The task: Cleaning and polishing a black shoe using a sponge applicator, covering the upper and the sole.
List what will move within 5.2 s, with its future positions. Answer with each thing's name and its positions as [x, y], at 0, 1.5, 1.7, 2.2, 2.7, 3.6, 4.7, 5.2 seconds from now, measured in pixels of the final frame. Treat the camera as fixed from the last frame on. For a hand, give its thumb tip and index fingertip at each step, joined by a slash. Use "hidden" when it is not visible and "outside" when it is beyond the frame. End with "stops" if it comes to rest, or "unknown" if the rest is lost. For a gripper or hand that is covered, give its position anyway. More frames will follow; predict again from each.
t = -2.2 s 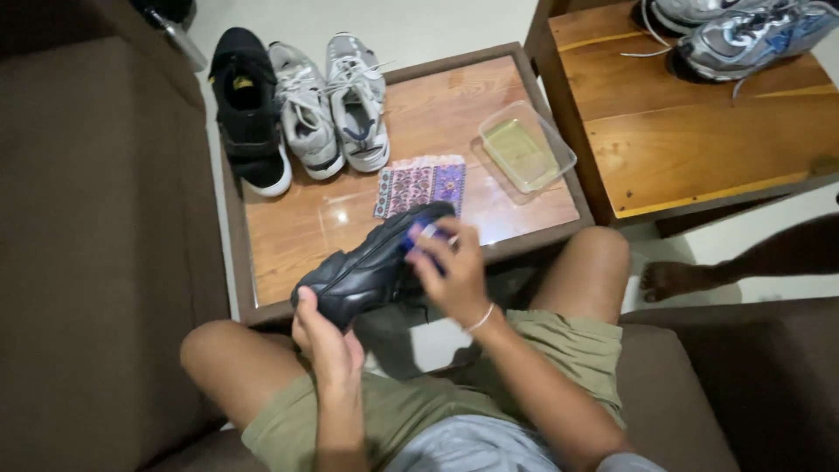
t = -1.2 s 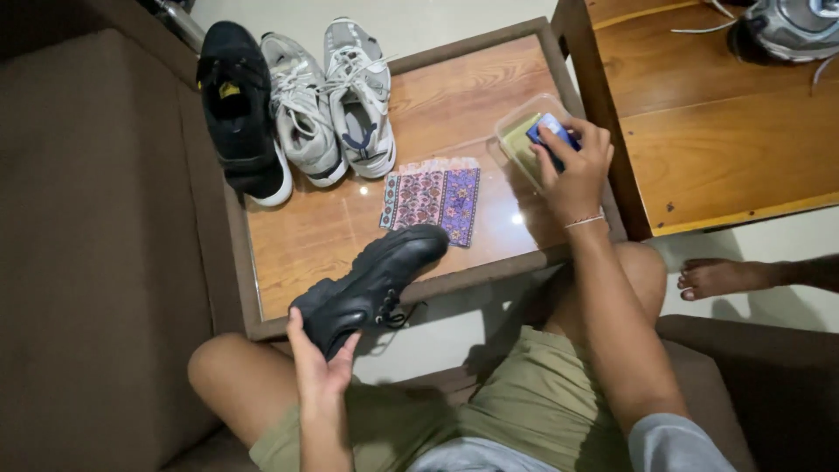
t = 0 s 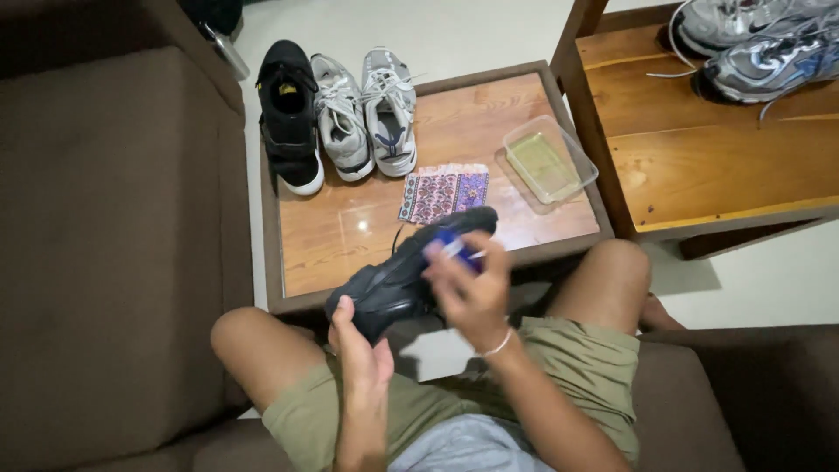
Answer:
black leather lace-up shoe: [400, 275] [371, 276] [364, 274] [388, 257] [396, 261] [396, 274] [389, 264] [394, 260]
blue sponge applicator: [455, 250] [511, 189] [561, 144] [509, 190] [459, 236] [473, 243] [555, 149] [417, 258]
left hand: [344, 300]/[355, 285] [305, 313]/[316, 288] [302, 307]/[303, 286] [350, 293]/[320, 277] [382, 313]/[330, 285] [327, 325]/[328, 295] [365, 290]/[325, 277] [344, 265]/[344, 264]
right hand: [434, 266]/[434, 248] [496, 196]/[502, 174] [548, 149]/[557, 132] [497, 200]/[503, 185] [440, 252]/[447, 237] [466, 252]/[474, 242] [544, 150]/[548, 138] [406, 269]/[409, 248]

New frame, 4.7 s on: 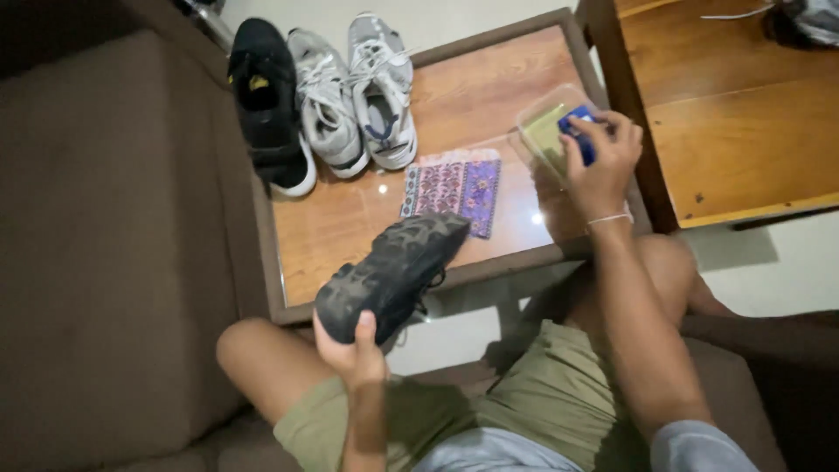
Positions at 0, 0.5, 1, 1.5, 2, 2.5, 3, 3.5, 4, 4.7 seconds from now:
black leather lace-up shoe: [389, 275] [393, 275] [403, 276] [395, 266] [405, 276] [399, 269] [386, 267] [364, 264] [367, 254] [366, 256]
blue sponge applicator: [579, 132] [412, 287] [432, 268] [408, 300] [430, 269] [425, 262] [412, 276] [578, 132] [573, 130] [541, 183]
left hand: [363, 310]/[323, 292] [337, 288]/[340, 279] [358, 286]/[342, 281] [352, 278]/[339, 275] [424, 328]/[357, 268] [408, 308]/[341, 279] [399, 308]/[338, 278] [318, 282]/[288, 239] [325, 280]/[304, 223] [329, 255]/[307, 212]
right hand: [567, 133]/[571, 119] [401, 299]/[403, 276] [414, 281]/[415, 263] [398, 310]/[398, 289] [415, 281]/[415, 256] [405, 281]/[404, 260] [401, 286]/[400, 269] [563, 139]/[570, 121] [559, 138]/[564, 122] [525, 187]/[527, 171]

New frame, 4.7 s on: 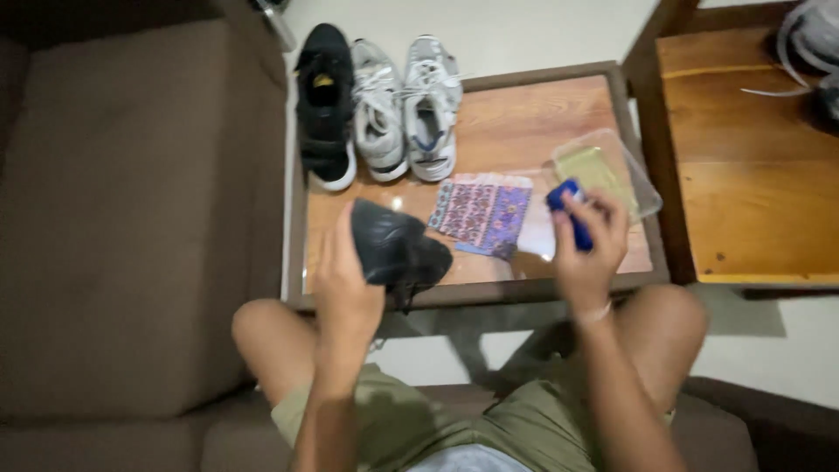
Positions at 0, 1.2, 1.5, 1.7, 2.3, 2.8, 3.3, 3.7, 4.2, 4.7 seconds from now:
black leather lace-up shoe: [397, 250] [395, 257] [401, 255] [402, 245] [387, 254] [380, 266] [375, 272] [377, 276] [434, 268] [434, 275]
blue sponge applicator: [570, 211] [425, 242] [438, 234] [426, 261] [435, 260] [616, 169] [610, 163] [609, 165] [545, 209] [516, 232]
left hand: [363, 244]/[351, 200] [379, 263]/[363, 218] [381, 262]/[369, 221] [387, 262]/[368, 216] [359, 265]/[340, 220] [339, 276]/[329, 216] [367, 276]/[312, 252] [352, 275]/[317, 265] [384, 271]/[375, 284] [391, 276]/[387, 286]
right hand: [554, 213]/[559, 198] [407, 254]/[396, 236] [417, 249]/[409, 234] [408, 274]/[403, 254] [430, 264]/[437, 247] [597, 171]/[608, 157] [599, 171]/[596, 157] [596, 164]/[610, 146] [545, 201]/[544, 180] [490, 248]/[486, 223]

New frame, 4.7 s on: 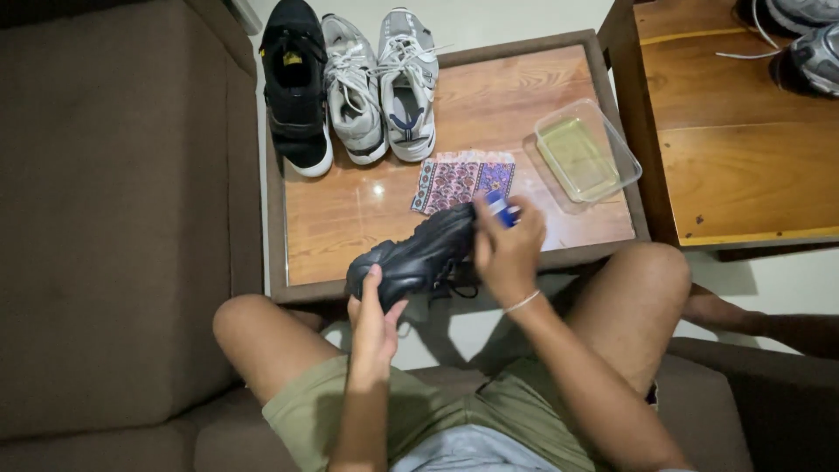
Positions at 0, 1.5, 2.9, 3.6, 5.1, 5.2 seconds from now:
black leather lace-up shoe: [419, 258] [387, 237] [413, 244] [380, 240] [400, 246] [402, 242]
blue sponge applicator: [499, 210] [591, 130] [501, 185] [587, 137] [488, 210] [513, 187]
left hand: [377, 262]/[373, 272] [323, 278]/[340, 254] [371, 283]/[354, 276] [348, 299]/[316, 287] [407, 300]/[342, 279] [403, 300]/[344, 281]
right hand: [474, 228]/[469, 202] [584, 132]/[595, 108] [484, 203]/[485, 185] [585, 146]/[586, 121] [481, 215]/[484, 188] [501, 196]/[509, 168]

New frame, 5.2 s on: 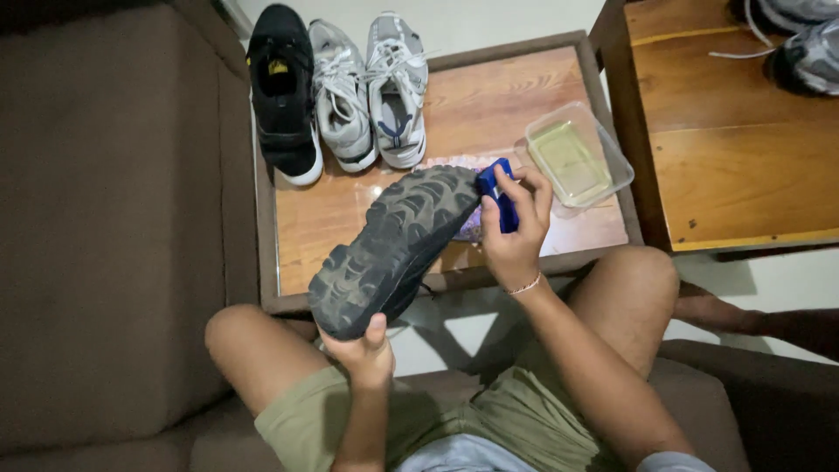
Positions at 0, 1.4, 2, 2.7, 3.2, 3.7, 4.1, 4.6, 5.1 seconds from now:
black leather lace-up shoe: [391, 249] [411, 265] [413, 270] [405, 263] [425, 255] [406, 263] [375, 273] [365, 272] [382, 276]
blue sponge applicator: [498, 193] [504, 181] [459, 212] [422, 271] [404, 302] [431, 252] [560, 137] [551, 142] [505, 223]
left hand: [392, 308]/[332, 289] [406, 322]/[335, 270] [426, 325]/[364, 281] [413, 334]/[349, 295] [409, 327]/[360, 291] [412, 329]/[344, 291] [301, 324]/[309, 296] [363, 360]/[264, 320] [380, 351]/[292, 310]
right hand: [487, 201]/[494, 174] [496, 186]/[495, 159] [447, 229]/[435, 207] [423, 278]/[407, 262] [401, 319]/[380, 305] [427, 271]/[410, 253] [554, 140]/[555, 118] [544, 154]/[544, 128] [495, 233]/[485, 209]

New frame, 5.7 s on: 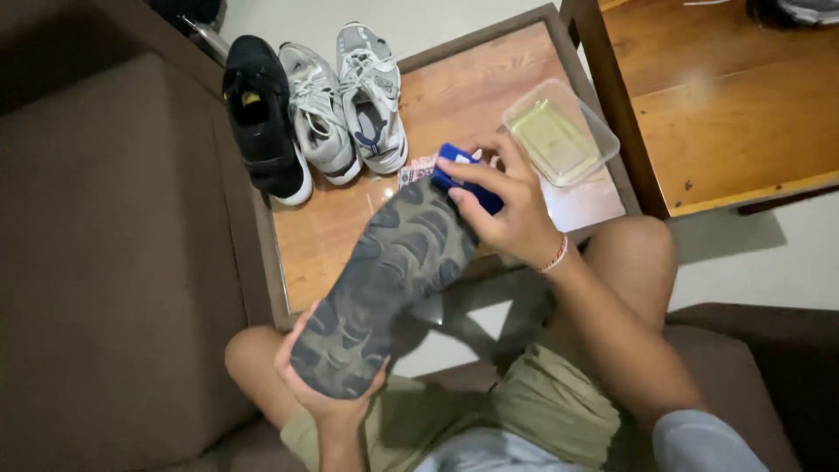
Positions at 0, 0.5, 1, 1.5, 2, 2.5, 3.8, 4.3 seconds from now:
black leather lace-up shoe: [383, 286] [387, 283] [368, 285] [358, 278] [369, 265] [396, 255] [409, 259] [406, 248]
blue sponge applicator: [465, 176] [427, 236] [560, 120] [561, 120] [553, 124] [415, 259] [409, 266] [418, 253]
left hand: [312, 340]/[320, 313] [389, 350]/[326, 312] [364, 364]/[278, 330] [334, 364]/[273, 326] [323, 328]/[327, 297] [365, 307]/[352, 289] [371, 301]/[369, 282] [361, 285]/[364, 277]
right hand: [456, 202]/[440, 179] [425, 258]/[405, 238] [555, 123]/[553, 101] [554, 125]/[552, 101] [541, 129]/[546, 104] [415, 276]/[394, 262] [408, 281]/[391, 269] [417, 273]/[401, 261]

